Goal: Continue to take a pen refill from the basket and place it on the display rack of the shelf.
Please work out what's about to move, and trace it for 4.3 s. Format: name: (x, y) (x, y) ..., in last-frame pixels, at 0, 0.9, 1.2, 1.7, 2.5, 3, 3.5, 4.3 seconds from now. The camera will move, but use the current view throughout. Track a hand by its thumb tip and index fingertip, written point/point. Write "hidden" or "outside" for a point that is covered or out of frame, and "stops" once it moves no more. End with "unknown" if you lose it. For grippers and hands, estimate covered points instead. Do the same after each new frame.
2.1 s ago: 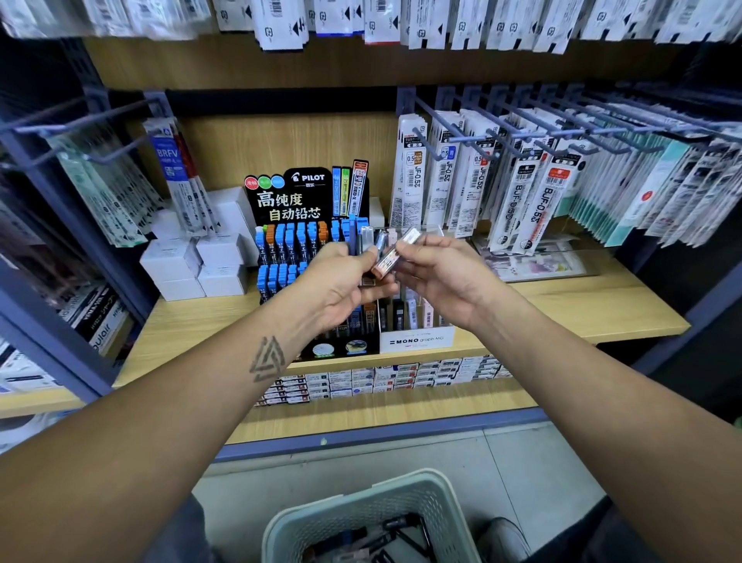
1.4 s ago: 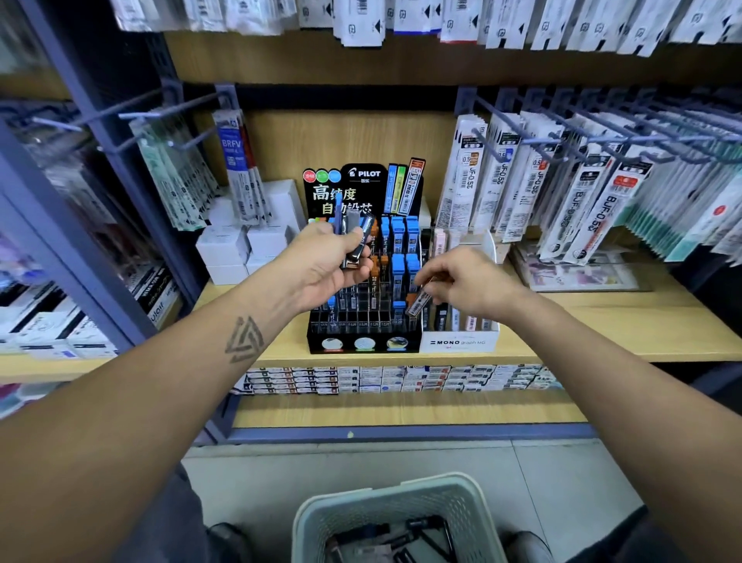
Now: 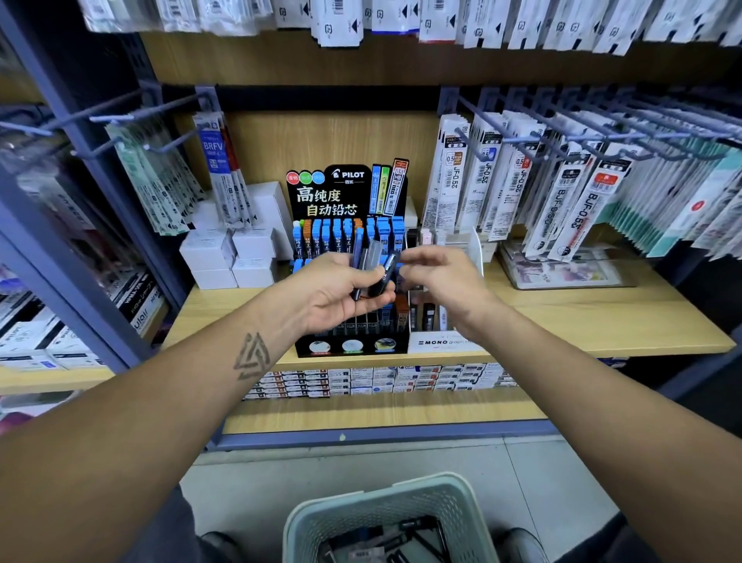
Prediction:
black lead refill case: (387, 273) (450, 297) (438, 308) (430, 316) hidden hidden hidden hidden
grey lead refill case: (371, 258) (395, 254) (390, 256) (388, 256) (428, 249) (405, 255) (409, 313) (403, 316)
blue lead refill case: (357, 251) (384, 248) (378, 248) (377, 247) (381, 259) (360, 240) (344, 247) (354, 247)
left hand: (385, 276)/(390, 272) (405, 263)/(401, 263) (401, 264)/(401, 265) (400, 265)/(400, 266) (400, 280)/(407, 283) (380, 260)/(379, 259) (362, 271)/(363, 273) (371, 277)/(376, 277)
right hand: (401, 271)/(396, 264) (454, 296)/(447, 284) (447, 297)/(434, 296) (438, 311)/(423, 305) (427, 250)/(419, 244) (428, 253)/(427, 241) (408, 299)/(404, 288) (413, 298)/(406, 295)

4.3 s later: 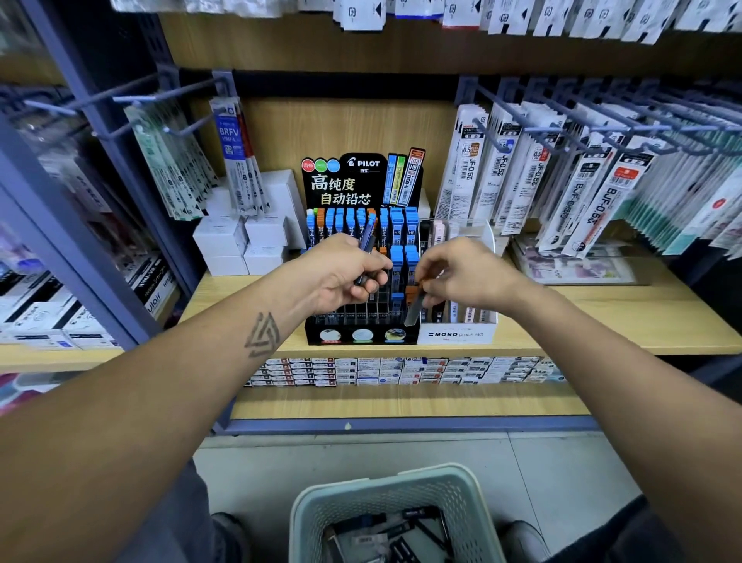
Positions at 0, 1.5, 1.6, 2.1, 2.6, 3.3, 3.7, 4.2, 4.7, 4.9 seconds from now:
dark lead refill case: hidden (408, 278) (426, 262) (454, 246) (442, 293) (432, 305) hidden hidden hidden hidden
blue lead refill case: (368, 237) (403, 248) (402, 246) (419, 242) (389, 230) (387, 236) (408, 263) (414, 247) (403, 293) (398, 289)
left hand: (384, 267)/(389, 268) (423, 280)/(445, 278) (426, 271)/(445, 279) (439, 262)/(453, 270) (404, 256)/(416, 262) (404, 263)/(416, 270) (413, 304)/(436, 303) (408, 258)/(412, 254) (358, 256)/(363, 258) (361, 259)/(367, 260)
right hand: (425, 289)/(419, 286) (419, 258)/(416, 252) (436, 249)/(436, 243) (452, 245)/(453, 238) (438, 287)/(434, 275) (432, 297)/(426, 294) (423, 246)/(417, 240) (439, 249)/(435, 235) (407, 276)/(404, 271) (403, 269)/(397, 262)

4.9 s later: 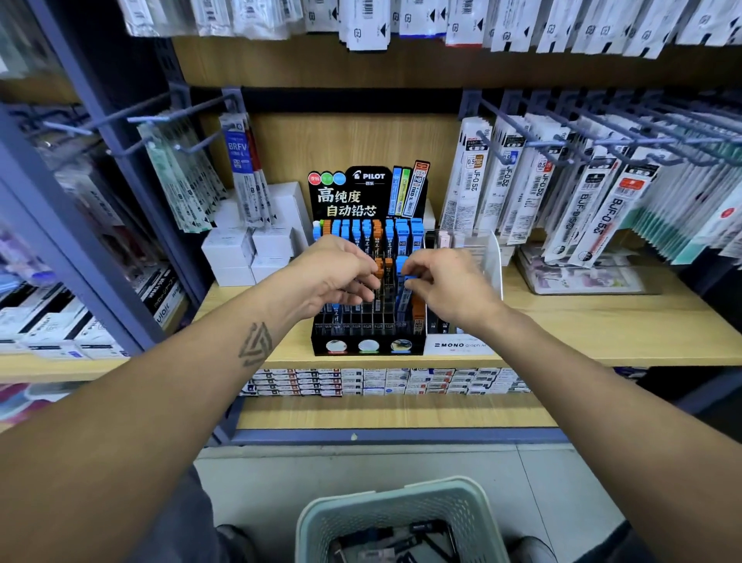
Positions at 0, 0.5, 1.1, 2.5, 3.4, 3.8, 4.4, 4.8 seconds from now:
bunch of lead refill cases: hidden hidden hidden hidden (389, 551) (389, 543) (389, 535) (386, 556)
left hand: (367, 270)/(373, 272) (370, 274)/(376, 275) (365, 425)/(371, 436) outside/(359, 556) outside (387, 559)/(381, 552) (406, 523)/(389, 547) (388, 538)/(394, 546)
right hand: (408, 280)/(403, 273) (402, 290)/(397, 283) (393, 387)/(386, 392) outside/(424, 543) outside/(405, 562) (396, 562)/(394, 552) (401, 561)/(387, 557) outside/(387, 545)

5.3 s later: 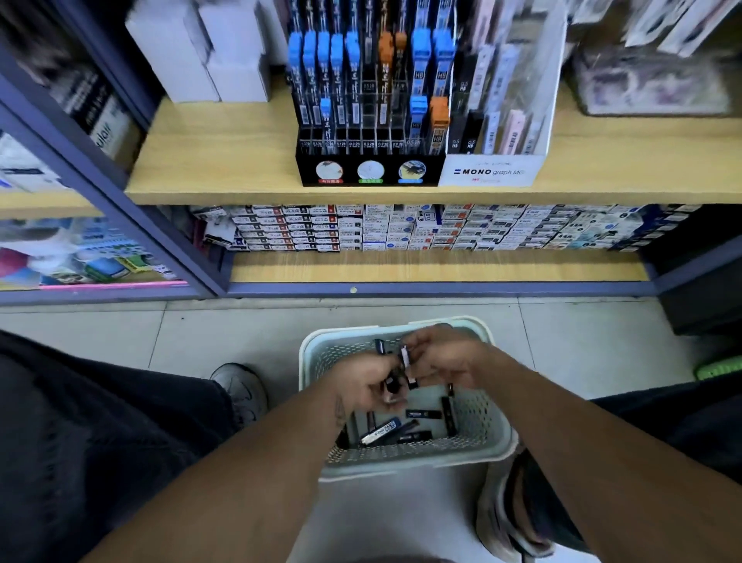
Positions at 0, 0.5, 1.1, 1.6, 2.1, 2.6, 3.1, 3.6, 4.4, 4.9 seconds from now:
black labelled lead refill case: (408, 366) (438, 178) (478, 115) (461, 126) hidden hidden hidden hidden hidden hidden
pale pink lead refill case: hidden hidden hidden hidden (450, 68) (464, 65) (519, 29) (529, 119) (528, 82) (522, 73)
pink lead refill case: hidden hidden hidden hidden (443, 13) (430, 23) outside outside (464, 6) (456, 11)
bunch of lead refill cases: (388, 374) (396, 204) (432, 57) (429, 45) (426, 73) (417, 80) (415, 41) (447, 39) (446, 63) (437, 65)
left hand: (405, 363)/(405, 371) (428, 194)/(428, 206) (459, 34)/(442, 51) (458, 23)/(453, 38) (468, 60)/(475, 66) (459, 61)/(462, 82) (458, 21)/(451, 39) (479, 15)/(486, 41) (489, 32)/(490, 58) (484, 34)/(479, 61)
right hand: (415, 377)/(400, 353) (453, 202)/(434, 180) (493, 98)/(485, 83) (469, 127)/(452, 118) (469, 35)/(459, 40) (486, 35)/(478, 27) (548, 3)/outside (542, 103)/(539, 90) (543, 56)/(528, 54) (533, 50)/(528, 43)

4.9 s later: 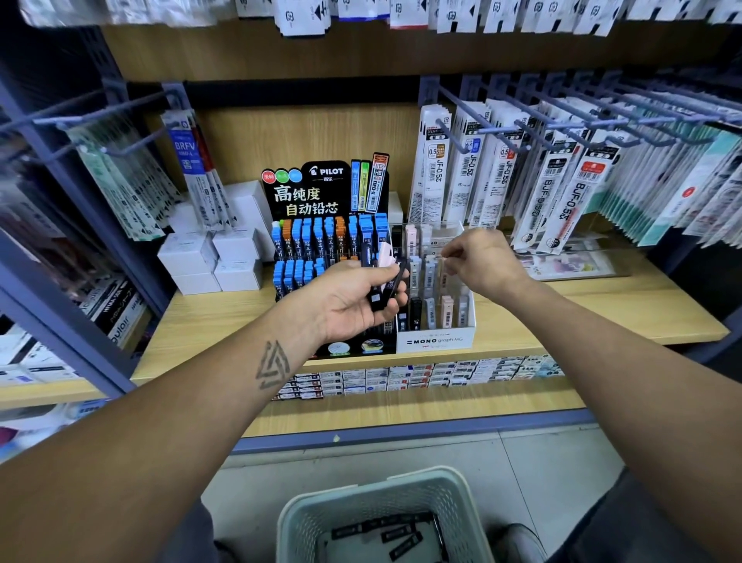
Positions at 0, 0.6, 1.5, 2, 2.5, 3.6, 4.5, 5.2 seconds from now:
pink lead refill case: (384, 255) (393, 262) (430, 245) (459, 263) (450, 273) hidden hidden hidden
pale pink lead refill case: hidden hidden (405, 280) (412, 277) (411, 278) (420, 272) (448, 270) (444, 273)
black lead refill case: (394, 281) (400, 285) (409, 292) (416, 289) (415, 290) (415, 292) (407, 278) (407, 279)
bunch of lead refill cases: (376, 286) (383, 287) (381, 287) (389, 285) (388, 287) (386, 284) (377, 265) (376, 266)
left hand: (403, 271)/(406, 279) (409, 284)/(415, 281) (409, 301)/(409, 294) (417, 298)/(412, 289) (414, 299)/(407, 287) (412, 300)/(415, 291) (405, 286)/(407, 282) (405, 287)/(405, 281)
right hand: (448, 259)/(444, 253) (407, 272)/(407, 268) (434, 242)/(429, 239) (456, 268)/(457, 252) (456, 269)/(449, 261) (434, 270)/(426, 262) (456, 273)/(447, 256) (463, 269)/(454, 257)

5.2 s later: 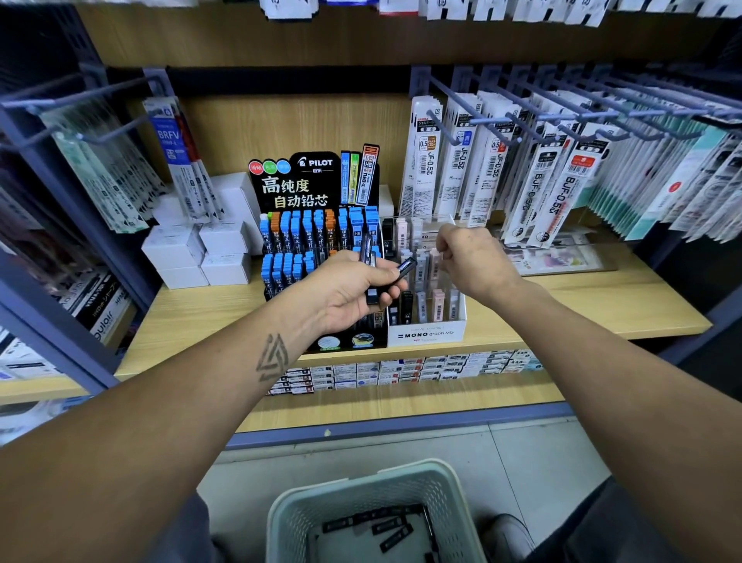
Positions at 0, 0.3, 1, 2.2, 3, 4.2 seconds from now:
black lead refill case: (398, 273) (399, 266) (419, 292) hidden hidden hidden
black lead refill case: (372, 276) (370, 278) (365, 278) (393, 265) (402, 260) hidden
bunch of lead refill cases: (366, 259) (365, 257) (363, 277) (369, 270) (347, 253) (360, 247)
left hand: (395, 280)/(396, 275) (395, 283)/(401, 271) (381, 267)/(381, 265) (394, 277)/(409, 274) (353, 236)/(361, 246) (355, 226)/(377, 226)
right hand: (454, 263)/(444, 251) (404, 256)/(408, 259) (415, 287)/(403, 269) (393, 253)/(389, 250) (410, 257)/(403, 246) (371, 258)/(371, 249)

